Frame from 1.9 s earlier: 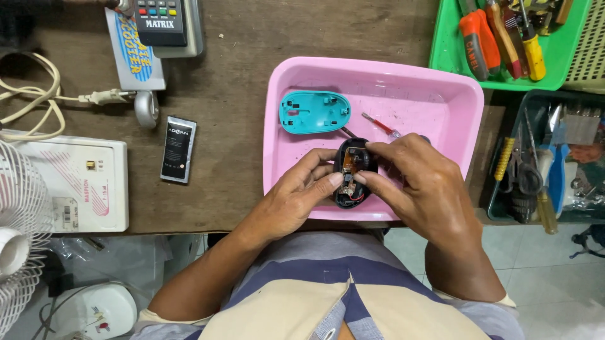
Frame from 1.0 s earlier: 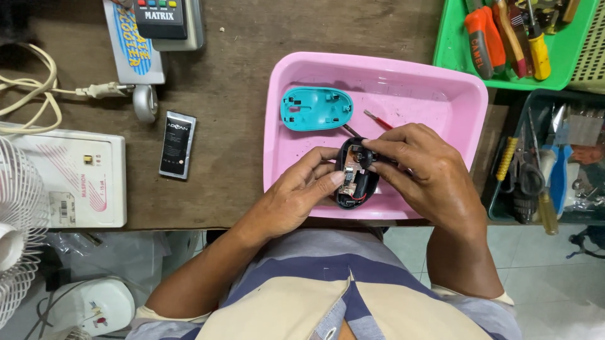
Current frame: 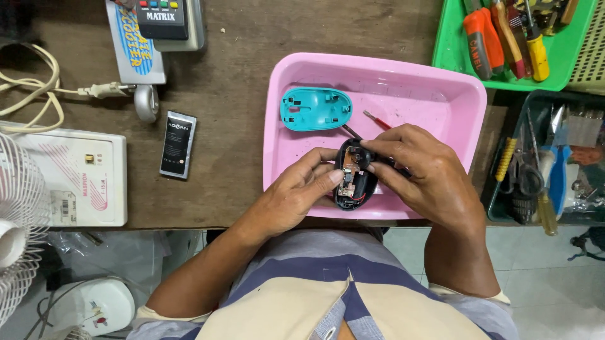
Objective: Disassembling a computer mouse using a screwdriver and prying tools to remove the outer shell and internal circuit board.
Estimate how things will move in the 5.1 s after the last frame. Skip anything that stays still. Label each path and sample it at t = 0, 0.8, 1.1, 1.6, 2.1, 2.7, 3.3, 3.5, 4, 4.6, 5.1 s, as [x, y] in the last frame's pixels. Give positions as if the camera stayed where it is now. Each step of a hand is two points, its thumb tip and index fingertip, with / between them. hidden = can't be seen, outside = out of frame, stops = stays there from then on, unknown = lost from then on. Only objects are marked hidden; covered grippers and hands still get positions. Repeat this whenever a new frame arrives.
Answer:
left hand: [338, 173]/[353, 158] [339, 178]/[351, 156] [340, 179]/[353, 157] [340, 177]/[354, 157] [337, 173]/[352, 158] [339, 172]/[353, 162] [341, 172]/[354, 164] [342, 172]/[355, 165] [341, 172]/[355, 162] [355, 186]/[357, 166] [348, 180]/[355, 168]
right hand: [371, 166]/[364, 141] [384, 183]/[380, 167] [387, 186]/[383, 172] [377, 170]/[376, 151] [374, 166]/[371, 145] [373, 165]/[369, 144] [374, 170]/[372, 142] [376, 170]/[373, 143] [367, 171]/[362, 153] [369, 181]/[368, 153] [386, 168]/[380, 142]

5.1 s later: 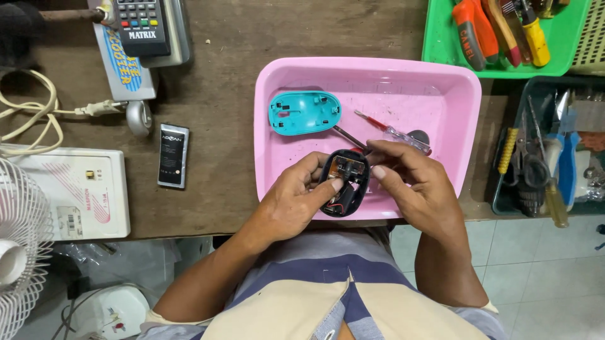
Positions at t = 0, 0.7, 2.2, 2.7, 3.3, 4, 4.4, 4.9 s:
left hand: [339, 183]/[345, 170] [340, 182]/[348, 168] [335, 178]/[341, 176] [336, 179]/[342, 176] [336, 181]/[341, 178] [334, 185]/[336, 181] stops
right hand: [376, 168]/[369, 143] [363, 166]/[361, 141] [359, 176]/[358, 167] [358, 176]/[358, 170] [357, 176]/[360, 161] [362, 161]/[348, 153] stops

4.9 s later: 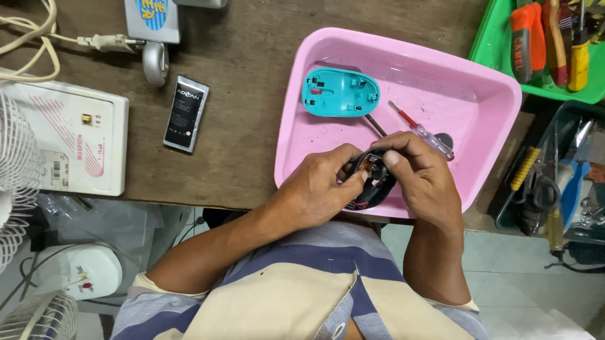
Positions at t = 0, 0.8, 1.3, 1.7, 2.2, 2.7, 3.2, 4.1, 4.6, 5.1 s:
black mouse base shell: [372, 179] [387, 159] [437, 103] [420, 114] [414, 116] [417, 117] stops
orange mouse circuit board: [366, 171] [381, 149] [430, 88] [415, 99] [406, 108] stops
left hand: [364, 174]/[363, 171] [383, 154]/[379, 148] [430, 103]/[443, 59] [413, 113]/[423, 67] [409, 115]/[418, 95] [406, 119]/[419, 89] [409, 117]/[416, 88] [407, 125]/[418, 100] stops
right hand: [388, 156]/[375, 147] [408, 154]/[399, 117] [468, 69]/[452, 34] [451, 73]/[431, 52] [459, 65]/[422, 64] [435, 88]/[427, 64] [433, 97]/[423, 65] [443, 83]/[427, 70] stops

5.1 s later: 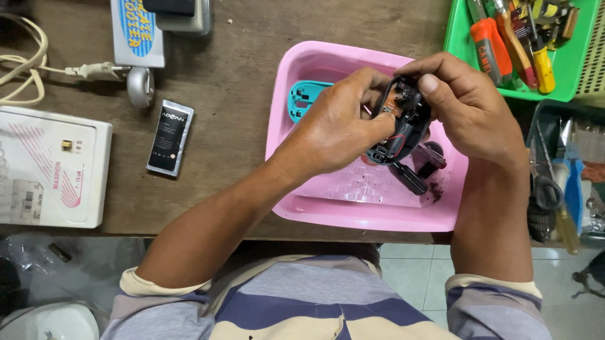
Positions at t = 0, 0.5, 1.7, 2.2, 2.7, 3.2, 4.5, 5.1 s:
black mouse base shell: [399, 121] [399, 118] [399, 117] [396, 116] [397, 113] [375, 75] [386, 91] [386, 92]
orange mouse circuit board: [391, 109] [391, 106] [391, 107] [389, 106] [390, 103] [365, 72] [375, 85] [374, 86]
left hand: [391, 120]/[396, 99] [388, 120]/[401, 90] [383, 116]/[394, 91] [389, 114]/[398, 90] [384, 114]/[400, 86] [362, 80]/[364, 52] [371, 97]/[372, 71] [373, 98]/[371, 73]
right hand: [421, 79]/[402, 75] [422, 82]/[404, 72] [418, 82]/[397, 73] [406, 90]/[397, 74] [408, 92]/[401, 67] [397, 124]/[400, 117] [382, 135]/[377, 133] [386, 133]/[378, 135]

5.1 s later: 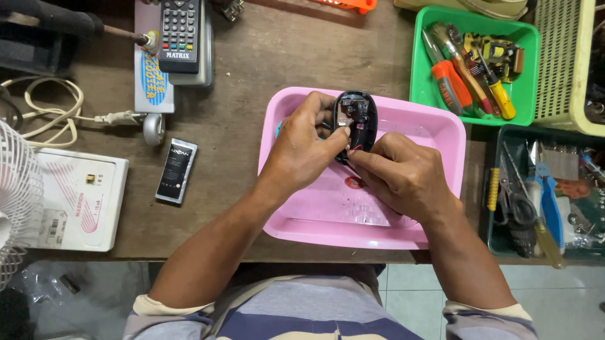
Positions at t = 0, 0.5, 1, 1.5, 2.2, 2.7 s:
black mouse base shell: [355, 125] [351, 126] [367, 117] [373, 115] [361, 138] [361, 155]
orange mouse circuit board: [345, 120] [341, 121] [356, 120] [365, 120] hidden hidden
left hand: [346, 130]/[344, 109] [343, 128]/[335, 91] [334, 111]/[339, 71] [354, 132]/[372, 108] [350, 152]/[351, 133] [355, 161]/[347, 154]
right hand: [358, 158]/[351, 160] [357, 156]/[348, 149] [382, 143]/[369, 135] [386, 148]/[379, 137] [384, 150]/[384, 129] [389, 155]/[382, 139]

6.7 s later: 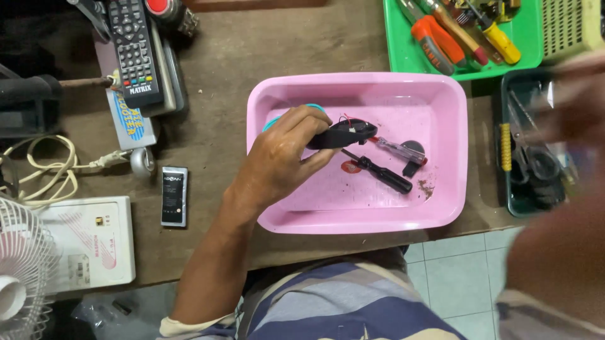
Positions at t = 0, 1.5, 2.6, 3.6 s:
black mouse base shell: [342, 134] [341, 120] [332, 129] [354, 128]
small USB receiver dongle: hidden [362, 152] [313, 186] [313, 186]
left hand: [334, 145]/[325, 133] [330, 129]/[320, 125] [329, 140]/[323, 131] [335, 148]/[337, 128]
right hand: [482, 99]/[462, 98] [356, 162]/[364, 153] [354, 145]/[353, 93] [361, 145]/[359, 109]

